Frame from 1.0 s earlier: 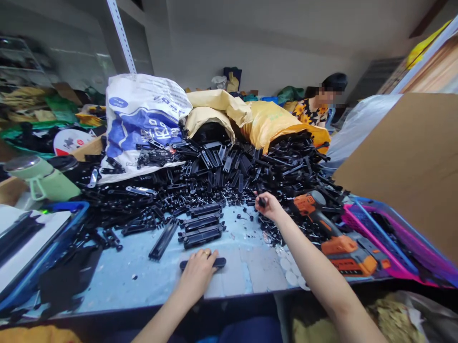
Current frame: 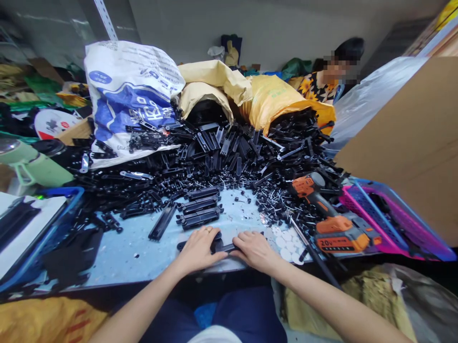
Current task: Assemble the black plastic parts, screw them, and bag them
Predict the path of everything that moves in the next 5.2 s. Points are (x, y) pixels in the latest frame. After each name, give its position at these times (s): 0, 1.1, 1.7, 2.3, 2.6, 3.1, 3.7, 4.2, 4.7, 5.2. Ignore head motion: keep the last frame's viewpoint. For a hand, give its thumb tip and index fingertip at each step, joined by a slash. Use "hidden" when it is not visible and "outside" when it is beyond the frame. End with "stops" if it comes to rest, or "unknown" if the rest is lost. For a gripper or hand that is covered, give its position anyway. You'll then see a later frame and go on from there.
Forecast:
black plastic channel housing: (199, 244) (209, 243) (215, 245) (213, 247) (212, 249) (214, 248) (212, 319) (187, 236) (185, 242) (185, 242)
long black plastic strut: (233, 248) (247, 246) (246, 251) (246, 251) (246, 251) (245, 247) (240, 309) hidden hidden hidden
black plastic channel housing: hidden hidden hidden hidden hidden hidden hidden hidden (235, 173) (226, 234)
short black plastic link arm: hidden hidden hidden hidden hidden hidden hidden hidden (125, 221) (159, 258)
left hand: (224, 253)/(221, 233) (238, 236)/(238, 220) (204, 222)/(209, 222) (196, 242)/(201, 236) (194, 247)/(202, 238) (207, 252)/(210, 239) (197, 302)/(220, 286) (202, 239)/(205, 228) (128, 218)/(132, 214) (186, 242)/(183, 245)
right hand: (231, 253)/(238, 247) (240, 252)/(244, 244) (248, 200)/(248, 200) (238, 235)/(237, 233) (238, 242)/(235, 244) (237, 259)/(232, 244) (235, 266)/(216, 259) (237, 164)/(242, 167) (231, 173)/(237, 168) (226, 224)/(221, 209)

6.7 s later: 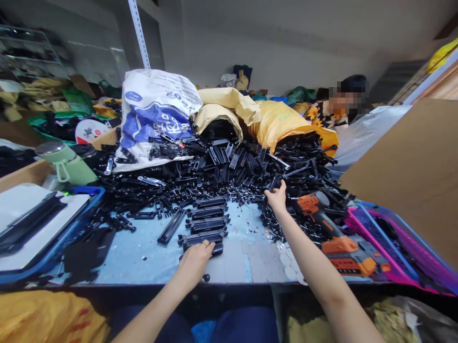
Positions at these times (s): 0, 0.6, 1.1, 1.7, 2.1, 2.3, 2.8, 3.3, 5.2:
black plastic channel housing: (206, 251) (198, 266) (195, 266) (218, 263) (218, 263) (218, 263) (214, 263) (221, 265) (208, 265)
short black plastic link arm: (204, 274) hidden hidden (210, 279) (210, 279) (210, 279) (199, 283) (209, 294) hidden
long black plastic strut: (275, 185) (236, 269) (232, 267) (242, 272) (247, 271) (247, 271) (247, 271) (241, 273) hidden
left hand: (205, 253)/(215, 245) (225, 282)/(221, 252) (222, 279)/(217, 260) (251, 204)/(247, 199) (219, 227)/(219, 221) (192, 251)/(192, 243) (194, 262)/(201, 252) (217, 271)/(220, 255) (237, 226)/(224, 207)
right hand: (266, 191)/(280, 181) (230, 278)/(235, 269) (229, 273)/(233, 266) (242, 274)/(243, 264) (266, 209)/(261, 209) (257, 214)/(254, 212) (237, 258)/(234, 256) (238, 275)/(242, 259) unknown

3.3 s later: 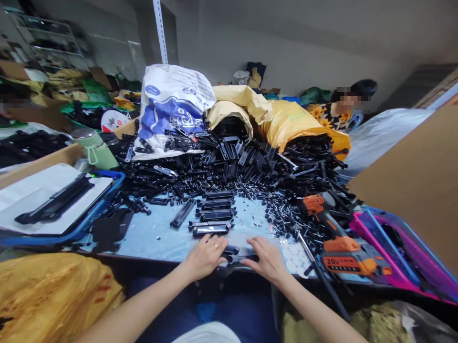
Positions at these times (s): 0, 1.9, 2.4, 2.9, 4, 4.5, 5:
orange and grey cordless drill: (336, 233) hidden (225, 179) (220, 191) (207, 220) (229, 209) (258, 187)
black plastic channel housing: (226, 251) (210, 248) stops
left hand: (223, 255)/(226, 242) (243, 217)/(231, 200) (244, 219)/(230, 201) (243, 220)/(230, 204) (237, 237)/(229, 219) (230, 263)/(225, 224) (228, 259)/(218, 221)

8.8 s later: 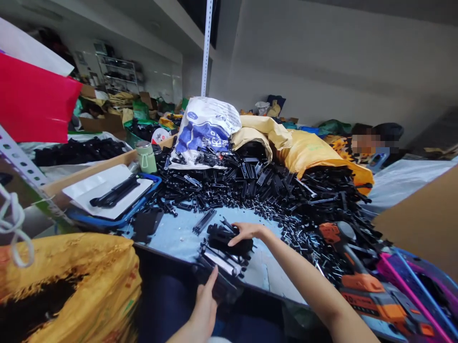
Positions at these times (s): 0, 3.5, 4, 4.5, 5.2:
bunch of assembled black plastic brackets: (225, 255) outside hidden hidden hidden
black plastic channel housing: (204, 222) (204, 222) (204, 222) (204, 222) (234, 226)

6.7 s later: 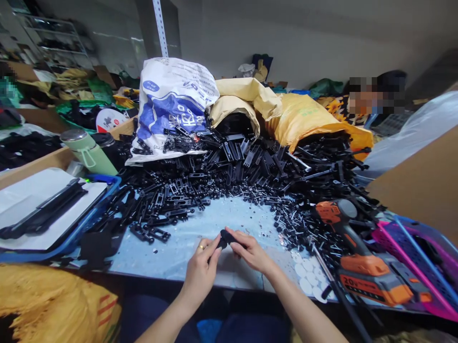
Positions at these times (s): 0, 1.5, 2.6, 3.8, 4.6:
black plastic channel housing: (232, 242) (214, 252) (210, 257) (223, 254) (223, 254)
short black plastic link arm: (220, 242) (212, 273) hidden (213, 269) (213, 269)
long black plastic strut: hidden (288, 193) (243, 263) (257, 263) (257, 263)
left hand: (218, 249)/(222, 234) (221, 254)/(228, 242) (234, 271)/(232, 253) (212, 210)/(216, 211) (206, 250)/(210, 246)
right hand: (232, 245)/(224, 230) (279, 193)/(282, 189) (245, 269)/(250, 261) (262, 203)/(259, 201) (257, 223)/(255, 222)

